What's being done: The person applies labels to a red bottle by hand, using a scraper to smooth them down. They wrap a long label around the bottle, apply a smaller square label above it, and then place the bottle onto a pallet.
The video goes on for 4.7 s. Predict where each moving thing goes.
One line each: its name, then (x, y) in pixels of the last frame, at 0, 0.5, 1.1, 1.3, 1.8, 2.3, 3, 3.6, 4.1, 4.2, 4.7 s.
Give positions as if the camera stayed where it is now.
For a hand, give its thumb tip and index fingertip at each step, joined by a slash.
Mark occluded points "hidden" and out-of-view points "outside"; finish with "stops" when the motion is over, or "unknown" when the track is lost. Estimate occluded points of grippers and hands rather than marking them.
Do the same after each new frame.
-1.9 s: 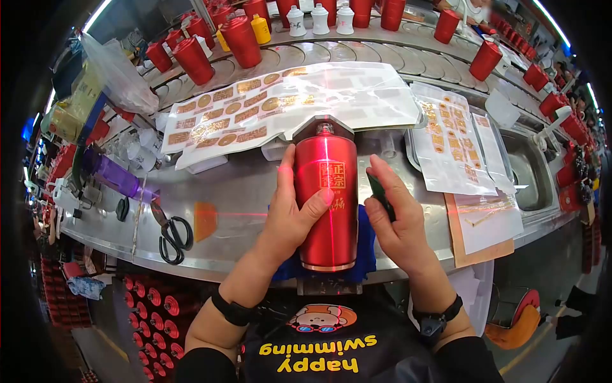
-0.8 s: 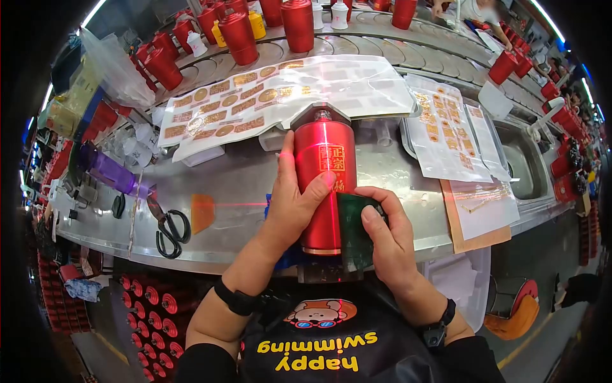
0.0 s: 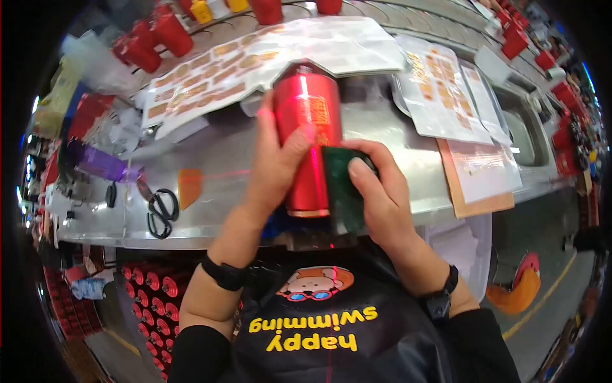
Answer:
dark green scraper: (344, 186) (343, 184) (346, 185) (346, 187) (344, 186) hidden hidden hidden hidden (306, 185) (319, 75)
left hand: (308, 123)/(274, 89) (306, 120)/(295, 92) (307, 124)/(277, 92) (307, 125)/(277, 93) (307, 122)/(279, 90) (290, 112)/(277, 94) (299, 102)/(278, 89) (298, 109)/(275, 91) (303, 177)/(263, 120) (315, 218)/(265, 138) (321, 218)/(264, 149)
right hand: (351, 165)/(341, 147) (355, 160)/(347, 145) (353, 164)/(343, 148) (352, 164)/(342, 148) (353, 163)/(343, 148) (354, 165)/(333, 121) (352, 165)/(325, 125) (352, 146)/(322, 103) (305, 122)/(299, 104) (319, 192)/(307, 179) (309, 96)/(314, 79)

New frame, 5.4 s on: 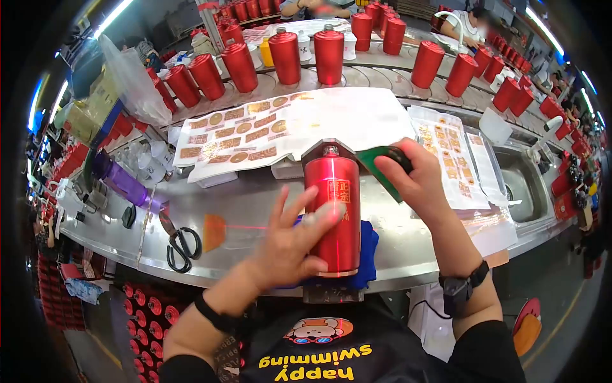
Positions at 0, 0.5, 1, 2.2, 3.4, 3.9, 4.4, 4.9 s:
red bottle with square gold emblem: (332, 213) (332, 213) (244, 250) outside hidden hidden hidden hidden
red bottle with tall gold lettering: (329, 56) (329, 56) hidden hidden (385, 111) (308, 250) (327, 220) (329, 214)
dark green scraper: (384, 168) hidden hidden hidden hidden hidden (363, 206) (384, 175)
left hand: (334, 267)/(336, 209) (326, 147)/(337, 161) (236, 230)/(232, 216) outside (143, 375)/(135, 373) (292, 303)/(273, 254) (332, 279)/(316, 219) (376, 311)/(367, 237)
right hand: (379, 162)/(385, 157) (392, 54)/(393, 49) (354, 99)/(360, 97) (238, 201)/(245, 184) (414, 38)/(420, 37) (335, 162)/(325, 165) (355, 150)/(336, 164) (393, 111)/(399, 100)

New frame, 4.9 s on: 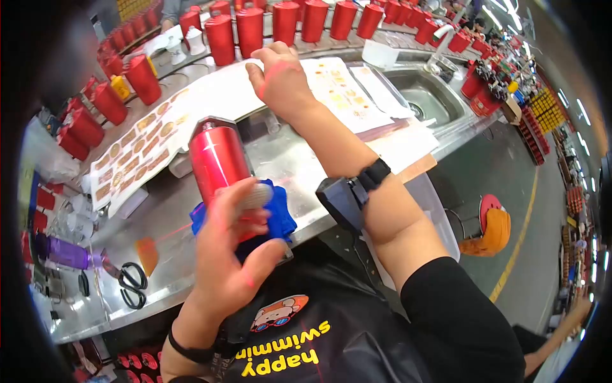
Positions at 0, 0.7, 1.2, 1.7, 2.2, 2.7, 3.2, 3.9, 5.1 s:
dark green scraper: (259, 125) (271, 70) (251, 71) (288, 86) (365, 123) hidden hidden hidden hidden
label with large gold characters: hidden hidden hidden hidden hidden (357, 98) (357, 98) (357, 98) (250, 146)
left hand: (285, 243)/(248, 178) (341, 205)/(344, 202) (318, 220)/(317, 206) (195, 323)/(198, 285) (185, 319)/(188, 298) (181, 260)/(183, 248) (184, 261)/(184, 250) (194, 262)/(190, 252) (260, 146)/(253, 144)
right hand: (249, 67)/(253, 55) (274, 36)/(271, 38) (256, 38)/(247, 41) (291, 42)/(275, 48) (370, 94)/(359, 86) (372, 89)/(361, 82) (380, 107)/(364, 107) (358, 101)/(371, 95) (279, 140)/(275, 127)

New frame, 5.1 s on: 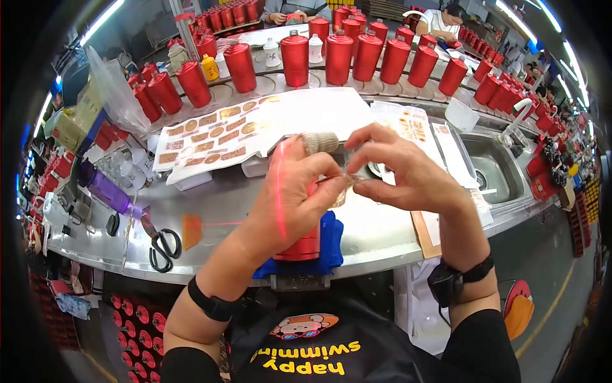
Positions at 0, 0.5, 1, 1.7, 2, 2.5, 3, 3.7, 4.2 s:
label with large gold characters: (339, 191) (370, 145) (397, 141) (285, 167) (284, 184) (287, 180) stops
left hand: (342, 187)/(335, 182) (291, 219)/(280, 188) (296, 264)/(264, 210) (300, 257)/(266, 202) (286, 240)/(257, 191) (298, 201)/(265, 167) (292, 190)/(269, 164) (279, 186)/(269, 163) (290, 190)/(269, 163)
right hand: (359, 186)/(359, 174) (384, 121)/(388, 129) (405, 139)/(409, 137) (318, 161)/(327, 151) (294, 164)/(303, 156) (293, 163)/(303, 155) stops

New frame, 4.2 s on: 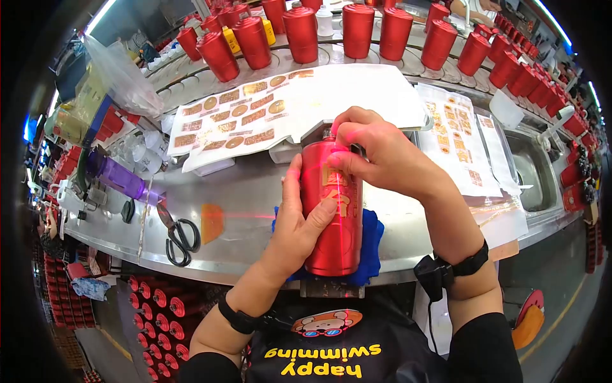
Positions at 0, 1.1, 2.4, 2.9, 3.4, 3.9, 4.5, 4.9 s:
dark green scraper: hidden hidden hidden (389, 196) (386, 208) (383, 200) (400, 207) (412, 213)
left hand: (333, 198)/(305, 156) (329, 176)/(306, 150) (314, 154)/(310, 141) (321, 173)/(308, 147) (337, 219)/(293, 148) (342, 180)/(345, 139) (301, 216)/(292, 174) (351, 227)/(362, 184)
right hand: (335, 160)/(346, 147) (342, 179)/(358, 148) (347, 193)/(349, 149) (362, 231)/(360, 187) (359, 243)/(357, 200) (364, 234)/(365, 191) (341, 170)/(337, 153) (414, 204)/(412, 196)

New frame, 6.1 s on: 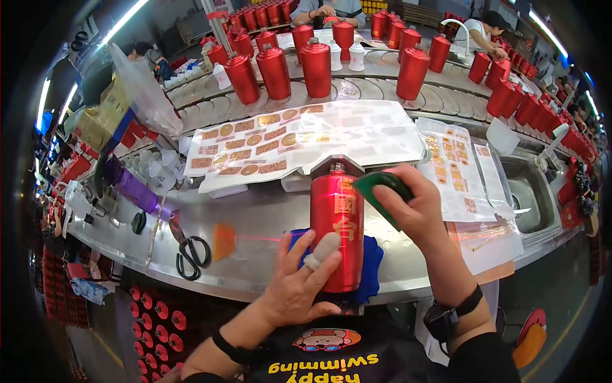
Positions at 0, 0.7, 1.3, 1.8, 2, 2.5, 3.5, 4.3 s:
red bottle with tall gold lettering: (337, 230) (338, 232) (334, 228) (335, 228) (333, 227) (336, 229) (311, 236) (330, 232)
dark green scraper: (382, 194) (418, 226) hidden hidden hidden hidden hidden hidden
label with large gold characters: (345, 210) (342, 210) (348, 212) (352, 213) (351, 210) (351, 212) (306, 219) (325, 216)
long gold label strip with round seal: (290, 114) (290, 114) (290, 114) (287, 114) (288, 114) (347, 118) (518, 190) (519, 197)
left hand: (344, 306)/(336, 246) (354, 296)/(364, 261) (322, 291)/(319, 250) (321, 293)/(321, 255) (321, 291)/(319, 250) (323, 292)/(321, 252) (295, 288)/(275, 250) (307, 263)/(316, 242)
right hand: (377, 188)/(381, 180) (418, 217)/(419, 207) (332, 109)/(330, 106) (319, 107)/(327, 103) (315, 100)/(318, 97) (378, 120)/(384, 113) (533, 198)/(539, 197) (525, 194)/(530, 189)

